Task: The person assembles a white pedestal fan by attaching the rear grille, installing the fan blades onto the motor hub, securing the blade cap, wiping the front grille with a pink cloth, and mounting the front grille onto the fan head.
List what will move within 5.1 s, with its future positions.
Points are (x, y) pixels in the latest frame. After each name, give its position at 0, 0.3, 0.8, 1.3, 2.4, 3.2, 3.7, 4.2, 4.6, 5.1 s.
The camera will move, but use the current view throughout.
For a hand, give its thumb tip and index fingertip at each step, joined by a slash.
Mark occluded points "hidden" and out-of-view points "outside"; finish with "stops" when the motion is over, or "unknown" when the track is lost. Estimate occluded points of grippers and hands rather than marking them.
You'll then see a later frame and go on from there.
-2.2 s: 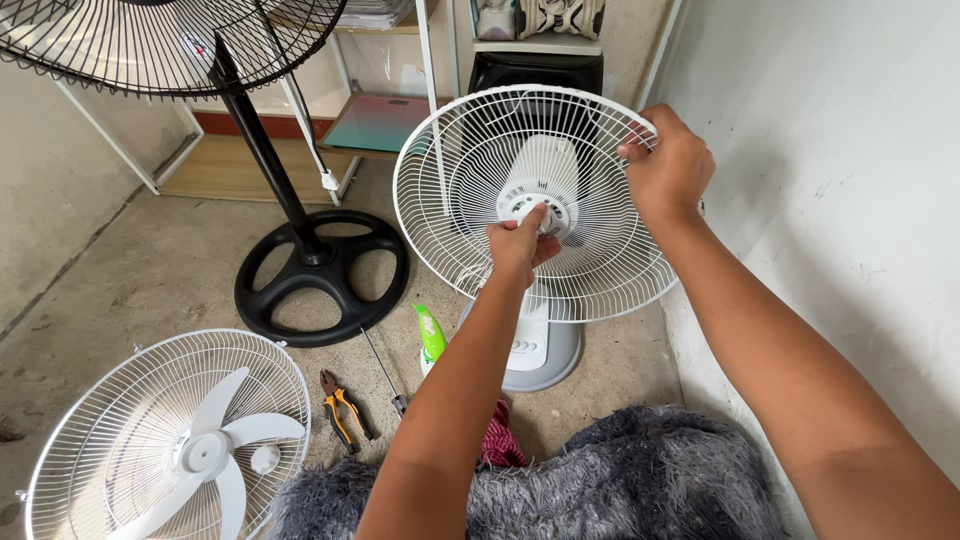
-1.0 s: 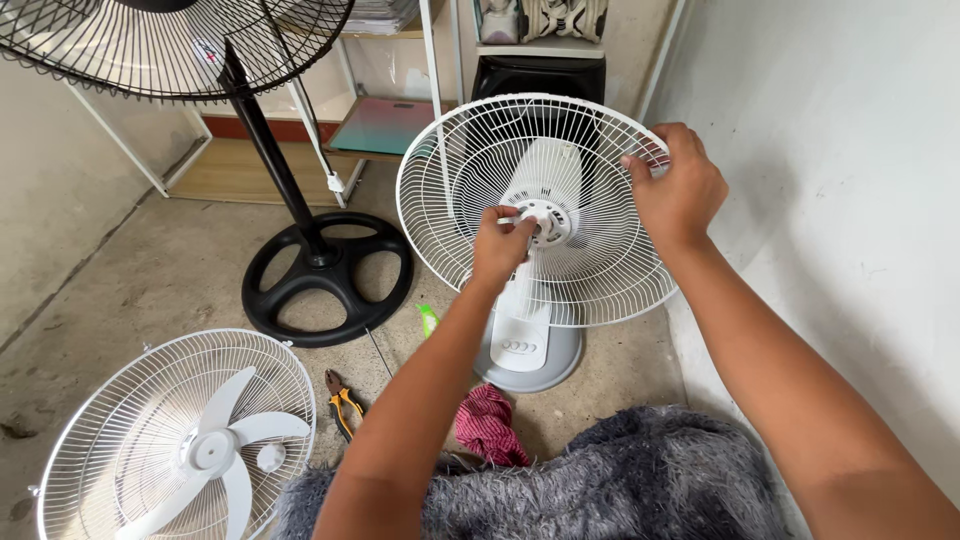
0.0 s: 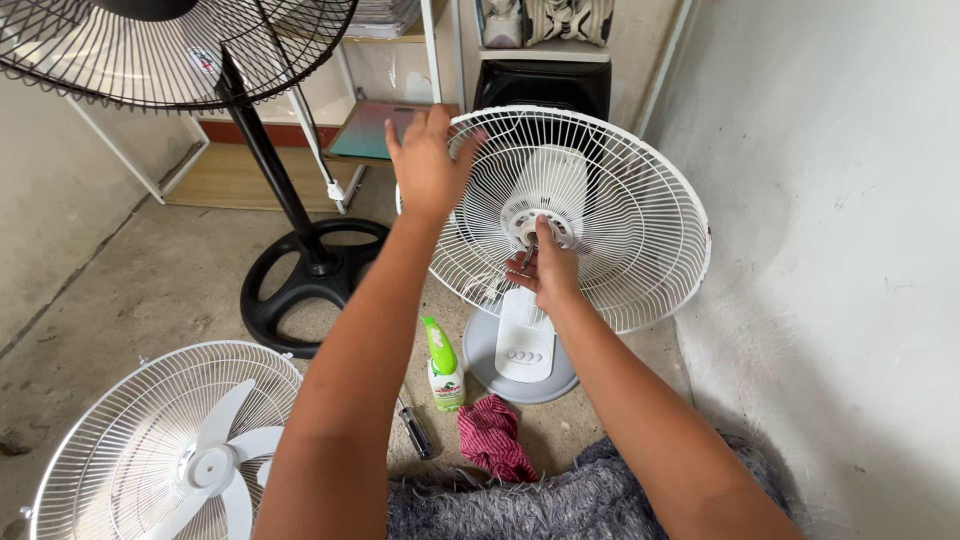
white rear fan grille: (555, 219) (581, 225) (589, 239) (580, 233) (583, 229) (569, 235) stops
white fan body with grey base: (526, 305) (526, 306) (547, 329) (555, 329) (523, 335) stops
white grille lock nut: (535, 233) (554, 242) (567, 254) (563, 252) (569, 250) (555, 255) (558, 256) (561, 254) (554, 252) (547, 251)
left hand: (484, 132)/(457, 114) (490, 135)/(479, 133) (508, 145)/(504, 137) (519, 123)/(513, 121) (513, 118)/(505, 119) (522, 120)/(509, 127) (518, 121)/(508, 122) (517, 118)/(504, 123) (522, 117)/(507, 124) (526, 118)/(514, 121)
right hand: (541, 219)/(526, 240) (562, 229)/(547, 249) (573, 239)/(562, 267) (570, 238)/(561, 271) (591, 256)/(552, 282) (559, 242)/(572, 282) (564, 263)/(536, 255) (551, 272)/(580, 240) (538, 302)/(585, 268) (538, 252)/(559, 254)

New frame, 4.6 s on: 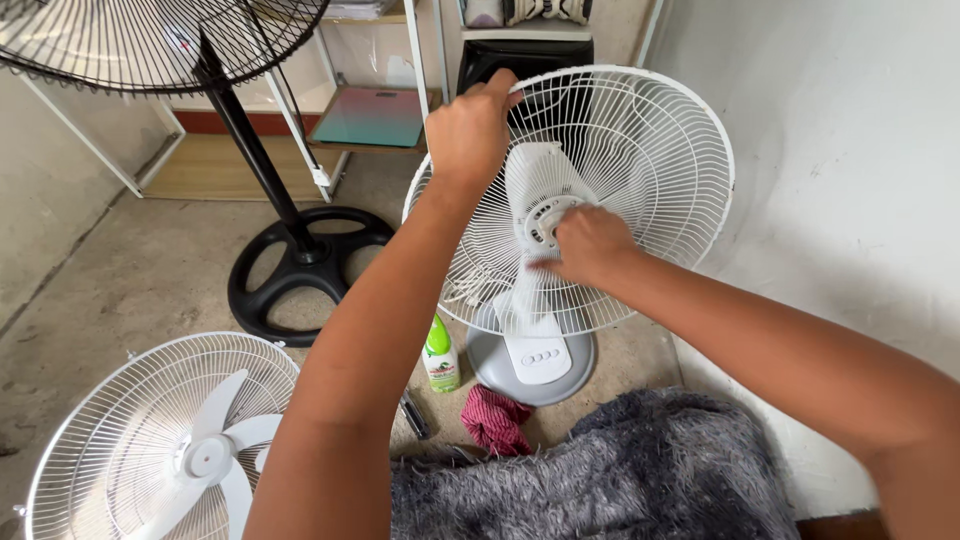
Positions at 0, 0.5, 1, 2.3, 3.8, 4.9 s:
left hand: (518, 90)/(502, 97) (521, 91)/(509, 94) (529, 90)/(519, 95) (517, 93)/(505, 98) (521, 91)/(510, 93) (477, 142)/(445, 102)
right hand: (536, 277)/(581, 242) (534, 229)/(555, 231) (573, 213)/(551, 247) (530, 280)/(577, 251) (577, 237)/(536, 239) (540, 218)/(566, 255)

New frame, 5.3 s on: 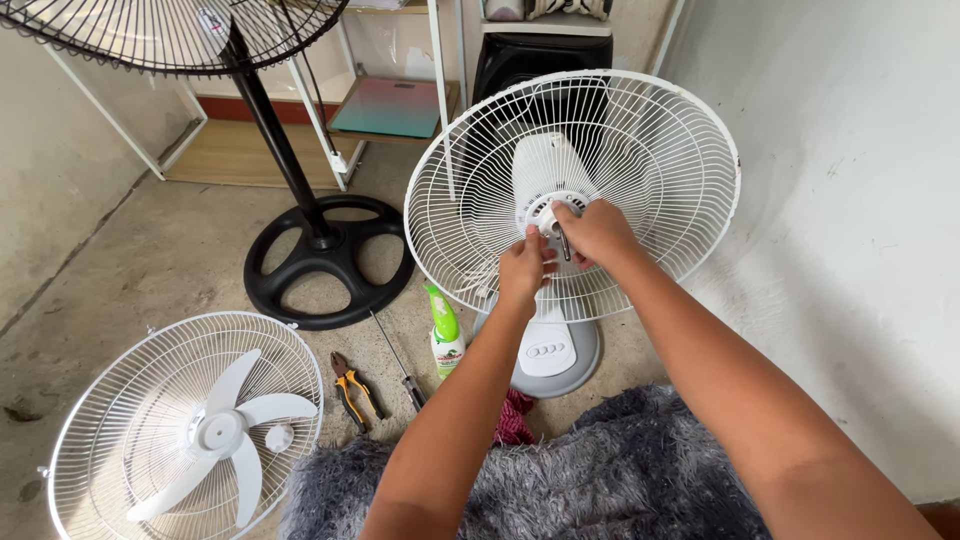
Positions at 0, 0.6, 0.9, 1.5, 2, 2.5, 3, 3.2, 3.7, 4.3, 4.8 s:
white grille lock nut: (552, 222) (562, 223) (566, 224) (573, 230) (554, 225) (559, 222) stops
left hand: (535, 223)/(553, 242) (551, 211)/(560, 227) (557, 213)/(558, 225) (551, 209)/(539, 193) (491, 118)/(481, 119) (479, 117)/(470, 119) (457, 130)/(451, 144) (449, 138)/(446, 149) (464, 121)/(451, 123) (494, 149)/(478, 86) (503, 224)/(478, 160)
right hand: (554, 205)/(572, 245) (565, 206)/(576, 237) (571, 208)/(576, 237) (577, 213)/(583, 247) (562, 207)/(564, 254) (574, 205)/(555, 236) (608, 237)/(626, 228) (685, 193)/(752, 179) (713, 191)/(708, 185) (689, 236)/(745, 198) (615, 272)/(677, 214)

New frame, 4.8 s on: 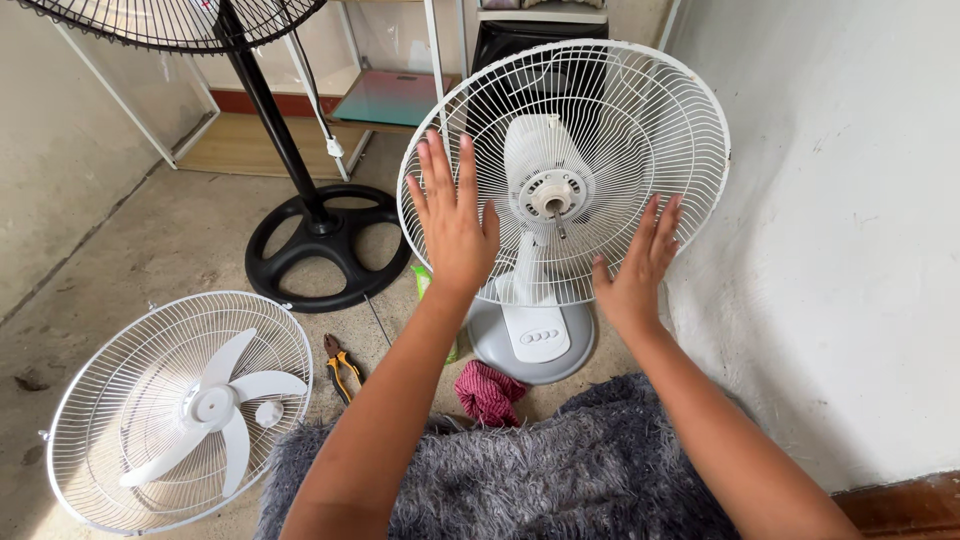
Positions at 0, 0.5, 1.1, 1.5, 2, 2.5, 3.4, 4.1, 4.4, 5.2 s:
white fan blades: (211, 407) (211, 407) (211, 407) (211, 407) (211, 407) (220, 402) (207, 397) (192, 372) (192, 348) (360, 320)
white blade cap: (269, 413) (269, 413) (269, 413) (269, 413) (269, 413) (269, 413) (271, 411) (229, 375) (249, 359) (484, 327)
left hand: (488, 203)/(462, 137) (491, 283)/(468, 225) (438, 340)/(404, 287) (349, 383)/(312, 333) (249, 403)/(201, 372) (237, 410)/(184, 388) (225, 406)/(173, 380) (211, 387)/(145, 356) (215, 369)/(141, 327) (386, 340)/(325, 295)
right hand: (599, 256)/(658, 198) (532, 289)/(577, 223) (446, 346)/(466, 275) (361, 389)/(352, 317) (255, 411)/(226, 347) (253, 417)/(233, 376) (271, 413)/(254, 399) (218, 393)/(204, 363) (235, 382)/(228, 346) (475, 347)/(483, 310)

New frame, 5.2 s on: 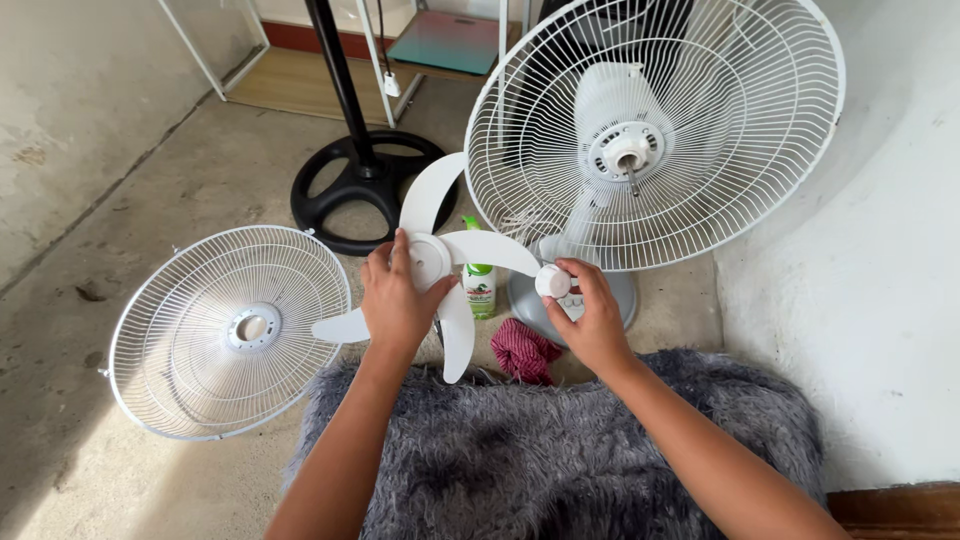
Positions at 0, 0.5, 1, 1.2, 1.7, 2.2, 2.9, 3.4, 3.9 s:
white fan blades: (423, 262) (414, 221) (603, 194) (637, 195) (641, 207) (644, 191) (649, 190) (653, 190) (640, 198)
white blade cap: (552, 280) (618, 247) (693, 249) (723, 221) (685, 234) hidden hidden hidden (688, 207)
left hand: (453, 282)/(397, 231) (452, 251)/(384, 177) (608, 243)/(612, 153) (634, 244)/(667, 162) (633, 246)/(681, 173) (647, 239)/(643, 148) (641, 241)/(658, 146) (657, 241)/(654, 144) (654, 241)/(630, 156)
right hand: (545, 298)/(559, 261) (615, 253)/(616, 224) (662, 238)/(674, 223) (680, 219)/(692, 206) (651, 222)/(656, 212) (669, 200)/(666, 199) (672, 206)/(668, 201) (686, 201)/(664, 198) (668, 226)/(650, 196)

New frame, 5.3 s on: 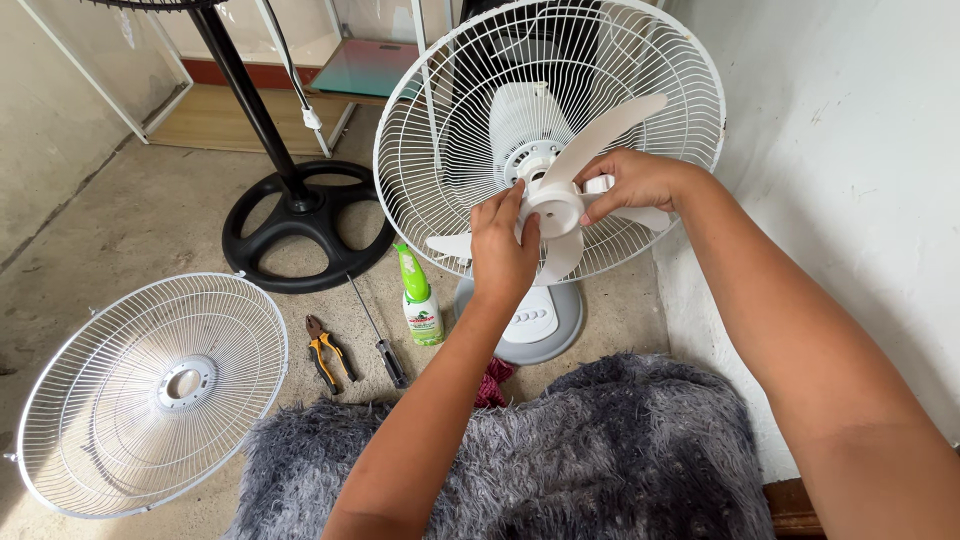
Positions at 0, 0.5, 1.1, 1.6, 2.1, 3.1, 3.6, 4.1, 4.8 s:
white fan blades: (552, 210) (547, 201) (543, 202) (550, 193) (548, 190) (558, 201) stops
white blade cap: (598, 185) (600, 165) (606, 204) (560, 240) (555, 236) (580, 225) (563, 222) stops
left hand: (533, 217)/(520, 181) (536, 200)/(516, 172) (537, 200)/(524, 185) (542, 199)/(526, 183) (544, 199)/(528, 178) (542, 207)/(543, 162) (540, 209)/(523, 197) (539, 218)/(527, 209) (543, 218)/(529, 213)
right hand: (587, 228)/(566, 193) (579, 212)/(569, 170) (572, 190)/(591, 193) (547, 208)/(544, 218) (549, 208)/(544, 217) (576, 225)/(587, 212) (543, 232)/(576, 209) (541, 226)/(574, 203) (547, 231)/(577, 214)

